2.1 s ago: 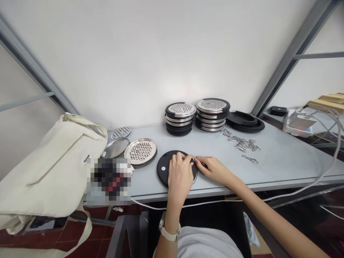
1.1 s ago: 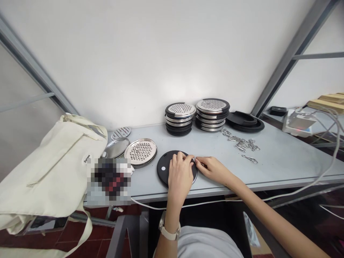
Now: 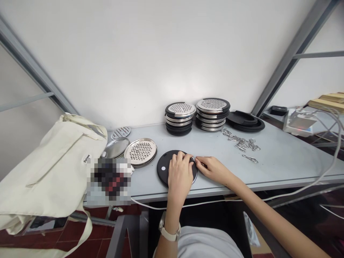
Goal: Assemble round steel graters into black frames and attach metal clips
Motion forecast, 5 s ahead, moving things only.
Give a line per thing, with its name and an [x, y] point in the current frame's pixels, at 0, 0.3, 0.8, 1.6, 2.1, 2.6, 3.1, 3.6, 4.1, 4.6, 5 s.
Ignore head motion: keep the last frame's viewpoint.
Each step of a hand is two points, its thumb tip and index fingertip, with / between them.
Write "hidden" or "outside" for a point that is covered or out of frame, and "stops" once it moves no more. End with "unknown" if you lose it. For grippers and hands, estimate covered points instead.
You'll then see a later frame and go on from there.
right hand: [196, 161]/[198, 169] [196, 161]/[198, 169] [196, 162]/[197, 169] [196, 162]/[198, 168] [196, 163]/[198, 169] [197, 162]/[198, 169] [195, 161]/[196, 167] stops

